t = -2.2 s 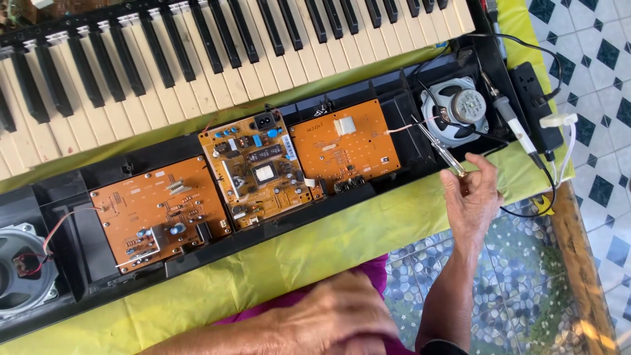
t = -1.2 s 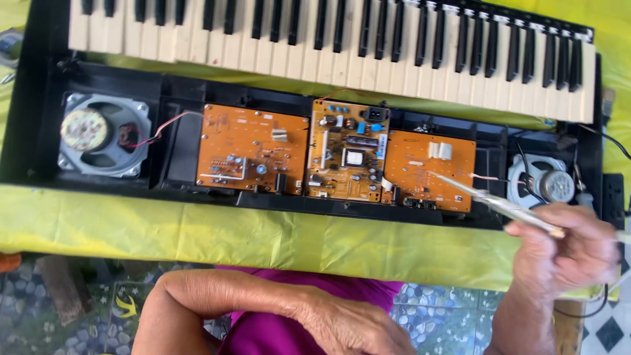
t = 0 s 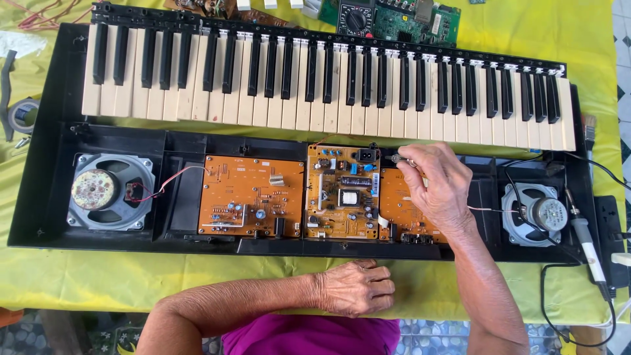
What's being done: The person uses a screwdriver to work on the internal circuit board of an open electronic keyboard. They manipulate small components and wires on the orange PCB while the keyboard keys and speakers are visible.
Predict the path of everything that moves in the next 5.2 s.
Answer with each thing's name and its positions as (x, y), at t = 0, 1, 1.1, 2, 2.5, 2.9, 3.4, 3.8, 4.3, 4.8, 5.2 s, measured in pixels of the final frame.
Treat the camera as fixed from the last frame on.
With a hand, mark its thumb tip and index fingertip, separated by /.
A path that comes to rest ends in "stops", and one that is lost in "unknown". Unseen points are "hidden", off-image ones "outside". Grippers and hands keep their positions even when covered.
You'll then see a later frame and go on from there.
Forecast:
clear-handled tester screwdriver: (406, 163) (441, 153) (435, 150) (427, 156) (417, 159) (417, 156) (420, 166) (424, 161) (453, 158) (451, 148) (434, 150)
right hand: (397, 160)/(403, 149) (449, 148)/(471, 142) (448, 148)/(475, 131) (416, 155)/(422, 152) (410, 167)/(420, 151) (407, 159)/(422, 151) (434, 169)/(416, 164) (424, 162)/(414, 157) (458, 149)/(449, 151) (436, 143)/(440, 147) (417, 147)/(427, 149)

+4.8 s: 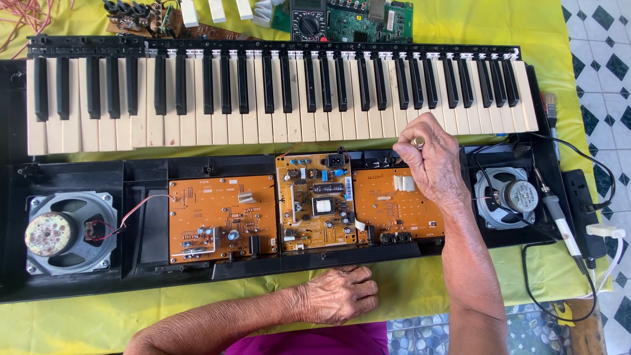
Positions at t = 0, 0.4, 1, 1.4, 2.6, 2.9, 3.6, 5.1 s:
clear-handled tester screwdriver: (414, 145) (399, 148) (411, 144) (400, 148) (403, 150) (402, 148) (398, 149) (403, 151)
right hand: (398, 142)/(404, 145) (383, 147)/(393, 148) (397, 137)/(402, 142) (387, 143)/(392, 146) (399, 136)/(404, 145) (391, 139)/(396, 144) (400, 133)/(404, 141) (416, 136)/(410, 143)

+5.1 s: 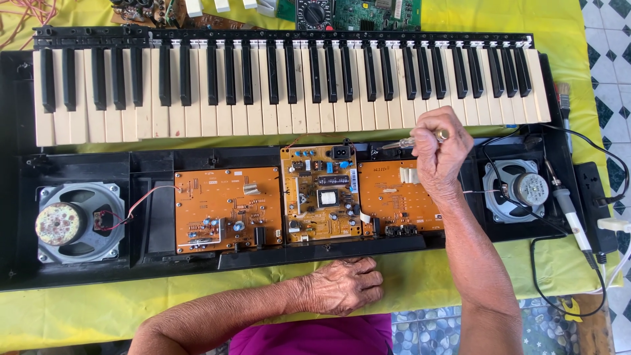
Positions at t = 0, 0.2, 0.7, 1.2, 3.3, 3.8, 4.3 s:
clear-handled tester screwdriver: (410, 142) (410, 145) (403, 149) (388, 149) hidden hidden (386, 144)
right hand: (424, 126)/(417, 134) (426, 130)/(421, 137) (390, 138)/(399, 136) (371, 149)/(378, 141) unknown

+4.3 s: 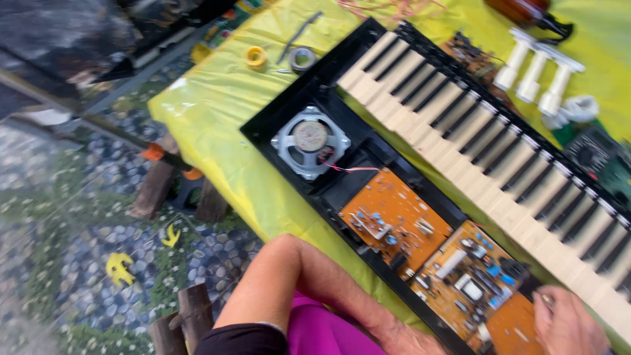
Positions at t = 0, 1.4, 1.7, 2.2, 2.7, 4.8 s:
right hand: (540, 296)/(543, 291) (547, 300)/(549, 291) (552, 304)/(550, 293) (547, 301)/(553, 284) (563, 294)/(568, 290) unknown

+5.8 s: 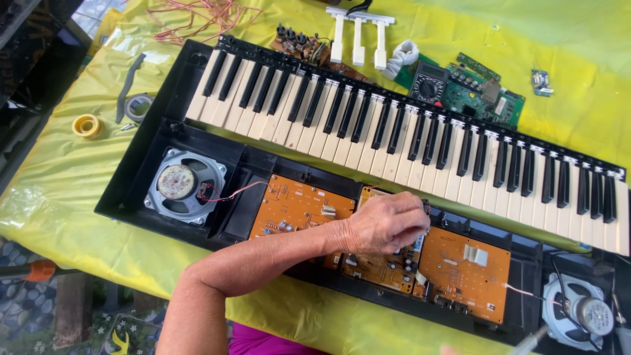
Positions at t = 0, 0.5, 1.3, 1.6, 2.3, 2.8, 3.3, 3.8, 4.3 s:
clear-handled tester screwdriver: (529, 342) (443, 241) (478, 230) (471, 232) (516, 233) (493, 253) (480, 242) (480, 243) (473, 232)
left hand: (426, 224)/(422, 226) (430, 226)/(430, 226) (433, 235)/(433, 237) (425, 245)/(420, 248) (423, 240)/(417, 245) (436, 230)/(446, 236) (428, 225)/(445, 226) (427, 230)/(437, 228) (439, 234)/(438, 226)
right hand: outside/(506, 328) (434, 226)/(430, 220) (471, 223)/(473, 220) (466, 235)/(469, 227) (504, 233)/(503, 227) (485, 252)/(486, 245) (465, 238)/(468, 233) (462, 236)/(466, 231) (456, 227)/(474, 221)

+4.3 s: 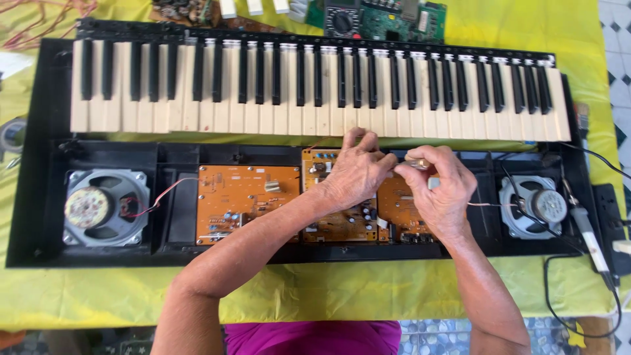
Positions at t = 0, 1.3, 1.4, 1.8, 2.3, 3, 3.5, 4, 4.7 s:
clear-handled tester screwdriver: (414, 164) (400, 161) (405, 159) (401, 162) (400, 159) hidden hidden hidden (395, 171)
left hand: (391, 174)/(388, 166) (400, 173)/(389, 164) (398, 170)/(388, 163) (393, 176)/(387, 163) (392, 170)/(381, 165) (382, 169)/(377, 167) (379, 165)/(379, 165) (379, 167)/(380, 164) (389, 170)/(390, 156)
right hand: (397, 164)/(413, 153) (398, 163)/(396, 155) (395, 164)/(404, 154) (406, 162)/(398, 150) (399, 166)/(398, 148) (394, 168)/(393, 156) (397, 168)/(400, 162) (397, 167)/(394, 155) (402, 176)/(397, 164)

